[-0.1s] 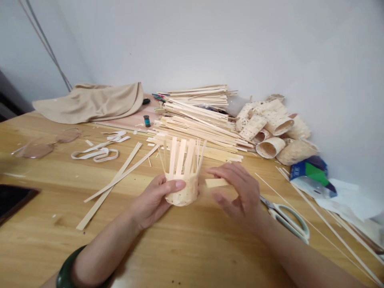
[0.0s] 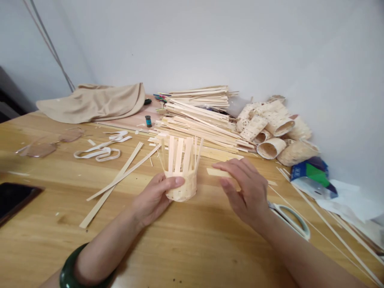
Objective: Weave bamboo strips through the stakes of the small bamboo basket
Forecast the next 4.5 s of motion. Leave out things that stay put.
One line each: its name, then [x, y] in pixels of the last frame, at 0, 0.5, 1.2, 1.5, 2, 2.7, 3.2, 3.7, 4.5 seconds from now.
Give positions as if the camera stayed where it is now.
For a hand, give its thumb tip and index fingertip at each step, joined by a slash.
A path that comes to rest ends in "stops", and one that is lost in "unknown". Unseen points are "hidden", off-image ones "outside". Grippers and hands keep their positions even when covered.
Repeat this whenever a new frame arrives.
small unfinished bamboo basket: [182, 172] [174, 161] [181, 167] [177, 165] [187, 169] [185, 176] [185, 177] [185, 177] [182, 172]
flat bamboo weaving strip: [241, 177] [244, 180] [227, 180] [224, 185] [232, 175] [225, 181] [227, 183] [221, 181] [225, 185]
left hand: [189, 179]/[194, 173] [177, 163]/[182, 161] [189, 170]/[188, 164] [191, 172]/[180, 159] [186, 166]/[191, 169] [184, 170]/[191, 170] [183, 174]/[188, 178] [184, 169]/[189, 174] [190, 172]/[187, 165]
right hand: [218, 176]/[213, 168] [208, 178]/[200, 174] [208, 170]/[208, 182] [208, 173]/[209, 186] [205, 169]/[203, 176] [203, 176]/[197, 176] [203, 177]/[197, 179] [203, 180]/[195, 178] [200, 174]/[200, 178]

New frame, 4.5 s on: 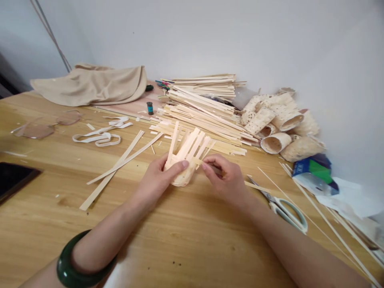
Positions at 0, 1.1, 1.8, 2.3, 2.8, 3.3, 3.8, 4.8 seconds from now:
small unfinished bamboo basket: [185, 161] [188, 163] [187, 155] [187, 165] [176, 180] [151, 241] [170, 240] [165, 237]
flat bamboo weaving strip: [228, 176] [226, 168] [229, 162] [216, 172] [239, 186] [248, 214] [294, 273] [265, 231]
left hand: [193, 161]/[189, 154] [188, 158]/[193, 158] [195, 165]/[189, 148] [193, 172]/[191, 166] [172, 166]/[184, 172] [135, 241]/[159, 207] [157, 225]/[155, 200] [171, 233]/[166, 216]
right hand: [203, 163]/[202, 168] [200, 161]/[207, 166] [209, 158]/[209, 161] [205, 170]/[201, 174] [203, 181]/[197, 184] [170, 244]/[172, 214] [178, 259]/[187, 238] [177, 232]/[176, 224]

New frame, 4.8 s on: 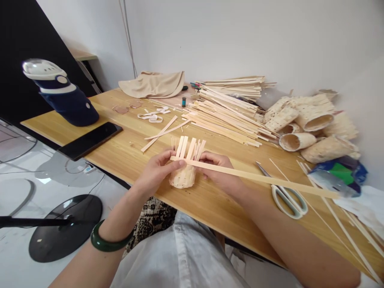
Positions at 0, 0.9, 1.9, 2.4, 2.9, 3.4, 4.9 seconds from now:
small unfinished bamboo basket: [185, 166] [184, 171] [184, 171] [186, 172] [186, 172] [189, 174] [180, 170]
flat bamboo weaving strip: [249, 175] [249, 154] [261, 165] [266, 160] [267, 159] [267, 122] [212, 159]
left hand: [189, 161]/[187, 158] [189, 165]/[189, 164] [188, 167]/[189, 162] [190, 165]/[192, 161] [189, 165]/[188, 163] [187, 161]/[192, 159] [178, 167]/[182, 164]
right hand: [192, 166]/[192, 165] [189, 168]/[189, 158] [194, 168]/[191, 149] [196, 168]/[191, 159] [192, 168]/[190, 170] [192, 170]/[193, 170] [192, 167]/[191, 167]

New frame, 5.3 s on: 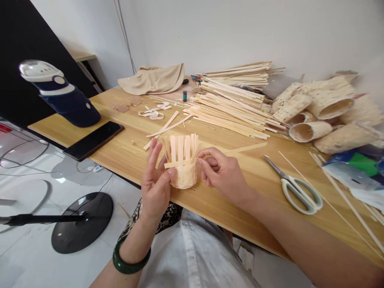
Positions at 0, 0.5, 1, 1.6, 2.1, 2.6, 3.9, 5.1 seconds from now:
small unfinished bamboo basket: [183, 165] [180, 165] [181, 167] [179, 160] [185, 164] [189, 166] [190, 169] [177, 171]
flat bamboo weaving strip: [218, 154] [214, 162] [214, 162] [220, 138] [243, 150] [272, 168] [278, 148] [213, 165]
left hand: [178, 168]/[163, 147] [178, 168]/[168, 163] [176, 170]/[167, 168] [172, 161]/[167, 156] [193, 170]/[179, 153] [193, 164]/[189, 157] [192, 164]/[185, 162] [176, 167]/[173, 169]
right hand: [198, 161]/[198, 162] [195, 167]/[195, 169] [195, 167]/[192, 170] [197, 161]/[196, 159] [192, 164]/[193, 154] [190, 164]/[197, 160] [191, 169]/[195, 169] [186, 174]/[186, 175]

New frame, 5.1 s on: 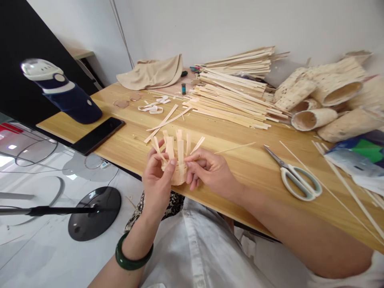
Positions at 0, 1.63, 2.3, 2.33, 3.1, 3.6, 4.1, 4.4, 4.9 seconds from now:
small unfinished bamboo basket: [176, 162] hidden [183, 150] [183, 150] [180, 147] [186, 154] [191, 161] [192, 163] [194, 165]
flat bamboo weaving strip: [210, 154] [209, 151] [211, 151] [211, 151] [216, 135] [252, 128] [261, 164] [252, 149] [255, 145]
right hand: [183, 163]/[184, 165] [191, 152]/[194, 152] [194, 151]/[196, 151] [193, 151]/[196, 151] [192, 151]/[197, 149] [189, 155]/[196, 149] [187, 159]/[187, 156] [189, 160]/[186, 151] [189, 160]/[185, 152]

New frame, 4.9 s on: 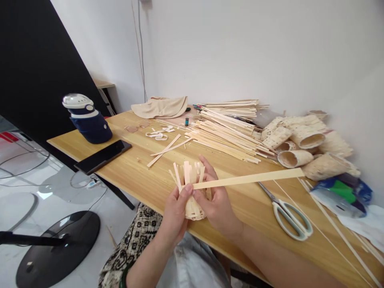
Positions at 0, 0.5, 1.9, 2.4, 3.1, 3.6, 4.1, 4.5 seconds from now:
small unfinished bamboo basket: [193, 194] [192, 194] [183, 189] [184, 195] [193, 181] [193, 180] [194, 180] [197, 179]
flat bamboo weaving strip: [246, 179] [246, 169] [214, 161] [213, 183] [214, 174] [218, 172] [214, 173] [212, 174]
left hand: [195, 182]/[197, 180] [192, 182]/[196, 176] [181, 176]/[186, 175] [185, 184]/[188, 181] [204, 196]/[191, 172] [204, 197]/[194, 174] [203, 197]/[195, 179] [203, 199]/[190, 174]
right hand: [190, 188]/[187, 180] [189, 188]/[186, 170] [200, 189]/[198, 178] [195, 186]/[196, 193] [204, 172]/[202, 173] [207, 172]/[206, 173] [205, 172]/[203, 170] [207, 170]/[203, 170]

